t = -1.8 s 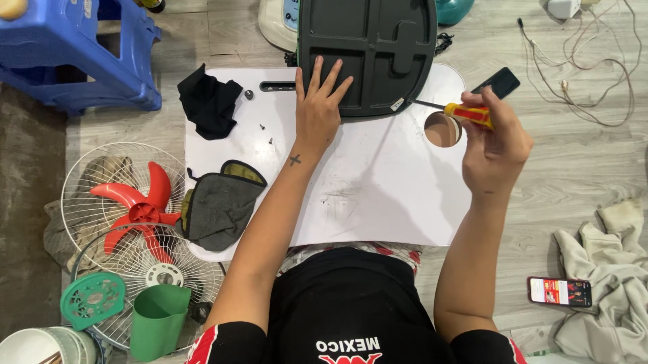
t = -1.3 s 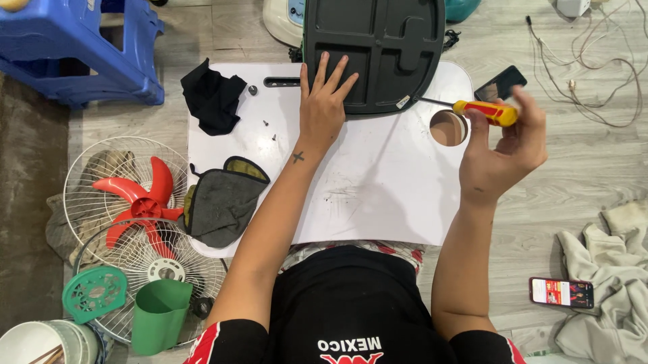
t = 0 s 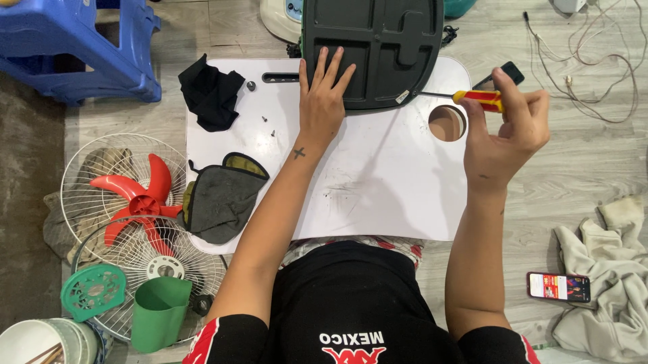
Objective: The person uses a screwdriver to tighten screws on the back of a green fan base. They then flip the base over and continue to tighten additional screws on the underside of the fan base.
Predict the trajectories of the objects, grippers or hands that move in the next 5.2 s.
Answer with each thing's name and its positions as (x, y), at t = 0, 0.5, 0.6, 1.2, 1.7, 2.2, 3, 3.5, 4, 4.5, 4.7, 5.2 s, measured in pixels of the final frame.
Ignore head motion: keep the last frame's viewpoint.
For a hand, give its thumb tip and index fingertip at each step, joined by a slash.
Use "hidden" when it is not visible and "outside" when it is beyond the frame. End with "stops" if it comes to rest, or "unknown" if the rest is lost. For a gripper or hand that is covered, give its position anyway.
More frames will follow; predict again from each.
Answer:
yellow and red screwdriver handle: (482, 100) (475, 111) (476, 106) (479, 104) (460, 106) (490, 109) (514, 94) (503, 99) (486, 98) (499, 83) (489, 100) (497, 111)
metal screwdriver shaft: (435, 94) (433, 97) (433, 95) (435, 94) (428, 95) (438, 97) (458, 94) (453, 97) (447, 98) (445, 95) (443, 100) (445, 102)
left hand: (334, 85)/(353, 64) (333, 86)/(344, 53) (333, 85)/(344, 53) (333, 85)/(343, 55) (333, 85)/(344, 56) (332, 86)/(345, 58) (332, 93)/(308, 38) stops
right hand: (461, 90)/(493, 69) (461, 112)/(496, 79) (451, 104)/(491, 78) (471, 101)/(515, 70) (451, 109)/(474, 76) (474, 89)/(505, 80) (519, 93)/(525, 110) (493, 96)/(514, 79) (495, 108)/(480, 85) (476, 72)/(509, 47) (472, 90)/(501, 66) (494, 106)/(534, 76)

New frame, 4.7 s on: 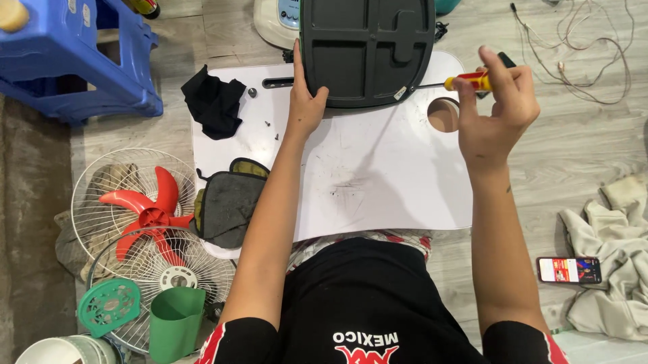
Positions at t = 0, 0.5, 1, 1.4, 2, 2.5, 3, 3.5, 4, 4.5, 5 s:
yellow and red screwdriver handle: (472, 82) (479, 89) (479, 87) (478, 86) (475, 86) (484, 90) (480, 88) (477, 91) (481, 90) (493, 88) (482, 90)
right hand: (456, 75)/(479, 49) (477, 88)/(510, 54) (475, 87)/(502, 55) (462, 81)/(491, 56) (464, 86)/(487, 57) (482, 91)/(505, 62) (471, 87)/(495, 65) (463, 91)/(487, 68) (466, 94)/(492, 63) (474, 95)/(502, 60) (468, 105)/(488, 61)

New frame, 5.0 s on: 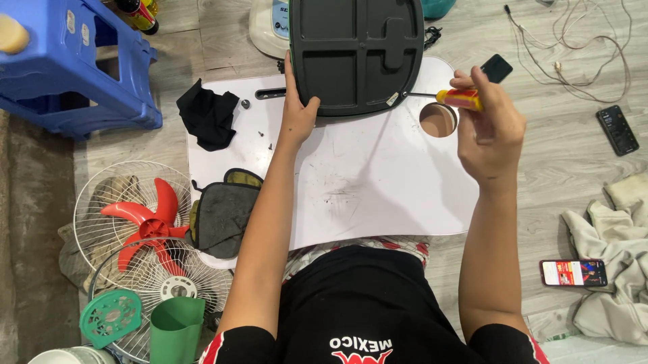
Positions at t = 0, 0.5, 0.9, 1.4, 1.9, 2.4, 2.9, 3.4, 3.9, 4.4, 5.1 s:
green fan base with black underside: (356, 52) (357, 50) (358, 54) (344, 64) (345, 65) (349, 64) (349, 66) (349, 66) (349, 68) (342, 66) (342, 64)
yellow and red screwdriver handle: (461, 99) (508, 105) (460, 145) (486, 108) (451, 103) (415, 129) (400, 146) (403, 173) stops
metal screwdriver shaft: (421, 95) (436, 102) (390, 155) (423, 105) (400, 109) (354, 154) (365, 153) (357, 126) (345, 85) (354, 96) (364, 102)
left hand: (313, 105)/(289, 53) (313, 105)/(289, 53) (320, 85)/(289, 54) (284, 82)/(268, 57) (283, 80)/(269, 55) (331, 103)/(344, 90) (373, 156)/(364, 148) (373, 126)/(368, 127) (332, 73)/(347, 76) (338, 87)/(350, 106) (361, 105)/(364, 113)
right hand: (459, 109)/(473, 66) (511, 100)/(540, 78) (479, 135)/(481, 120) (519, 99)/(474, 112) (468, 83)/(444, 114) (426, 115)/(423, 118) (393, 156)/(392, 142) (413, 160)/(415, 145) (401, 73)/(404, 51) (393, 78)/(401, 50) (393, 77)/(399, 50)

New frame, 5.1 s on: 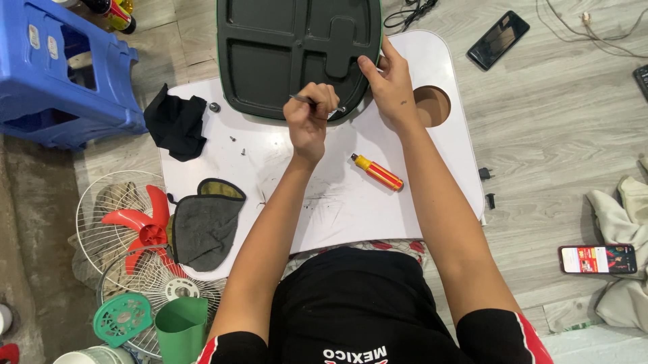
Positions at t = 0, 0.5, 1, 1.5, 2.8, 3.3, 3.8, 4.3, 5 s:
green fan base with black underside: (300, 54) (305, 51) (303, 52) (305, 53) (303, 59) (304, 62) (304, 65) (305, 64) (301, 68)
metal screwdriver shaft: (315, 103) (342, 113) (343, 117) (359, 106) (351, 113) (344, 118) (348, 120) (348, 118) (334, 115)
left hand: (311, 107)/(318, 115) (342, 122)/(354, 109) (351, 117)/(354, 107) (358, 114)/(367, 100) (348, 124)/(361, 100) (348, 120)/(351, 112) (342, 129)/(364, 107) (350, 118)/(354, 112) (341, 116)/(352, 97)

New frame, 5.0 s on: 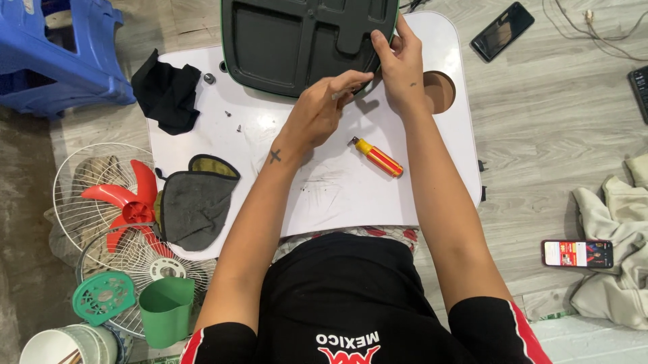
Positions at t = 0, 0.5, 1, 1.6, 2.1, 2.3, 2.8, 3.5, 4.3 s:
metal screwdriver shaft: (342, 93) (345, 82) (349, 97) (358, 93) (347, 94) (350, 93) (354, 99) (344, 93) (350, 77)
left hand: (348, 95)/(363, 74) (346, 95)/(362, 83) (364, 100)/(361, 88) (354, 101)/(369, 88) (362, 97)/(358, 87) (362, 98)/(362, 86) (351, 106)/(366, 94) (364, 99)/(351, 93) (366, 92)/(359, 84)

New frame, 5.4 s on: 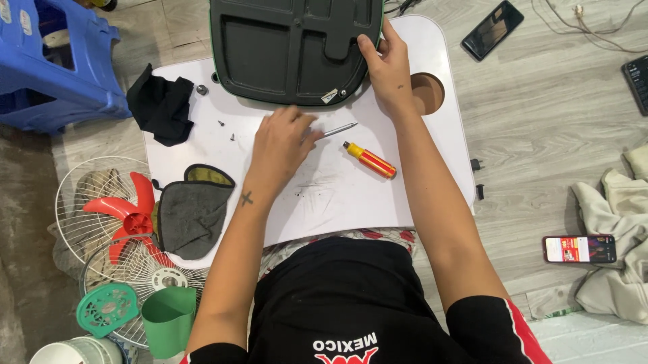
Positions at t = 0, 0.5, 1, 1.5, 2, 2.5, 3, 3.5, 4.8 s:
green fan base with black underside: (297, 45) (297, 46) (302, 48) (305, 44) (303, 43) (304, 46) (303, 45) (301, 23) (290, 25)
small black rubber foot with screw: (343, 93) (343, 94) (259, 79) (180, 102) (182, 94) (187, 93) stops
left hand: (321, 134)/(314, 121) (346, 100)/(348, 86) (262, 88)/(258, 65) (184, 112)/(174, 90) (185, 98)/(181, 85) (191, 100)/(191, 73) (181, 87)/(175, 61) (246, 64)/(202, 27) (225, 70)/(207, 38)
right hand: (359, 41)/(364, 12) (361, 41)/(366, 12) (361, 42)/(365, 14) (361, 43)/(361, 19) (359, 43)/(362, 19) (360, 45)/(362, 20) (364, 44)/(370, 16) (363, 55)/outside (347, 164)/(347, 134)

